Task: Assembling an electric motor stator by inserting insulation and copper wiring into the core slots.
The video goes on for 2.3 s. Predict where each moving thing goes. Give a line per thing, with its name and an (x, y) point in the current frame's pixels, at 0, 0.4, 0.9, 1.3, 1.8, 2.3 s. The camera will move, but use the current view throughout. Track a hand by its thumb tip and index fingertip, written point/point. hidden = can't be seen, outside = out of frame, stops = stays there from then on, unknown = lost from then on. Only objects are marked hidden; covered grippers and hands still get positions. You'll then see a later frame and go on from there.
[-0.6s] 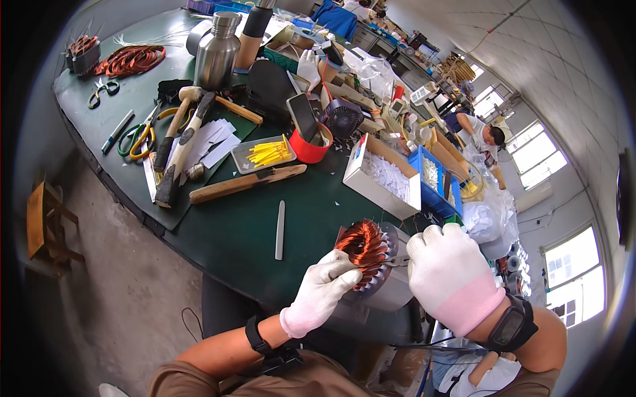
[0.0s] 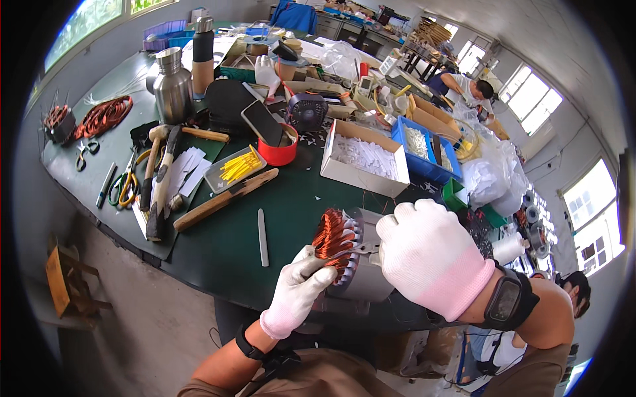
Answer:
metal needle-nose pliers: (371, 253) (429, 259) (421, 261) (415, 263) (432, 263) (429, 241)
left hand: (331, 270)/(340, 264) (319, 268)/(323, 257) (309, 268)/(309, 254) (312, 265)/(316, 250) (319, 269)/(327, 267) (328, 271)/(331, 257)
right hand: (401, 257)/(404, 245) (436, 273)/(451, 270) (432, 272)/(441, 249) (434, 275)/(438, 266) (447, 268)/(454, 268) (446, 255)/(458, 250)

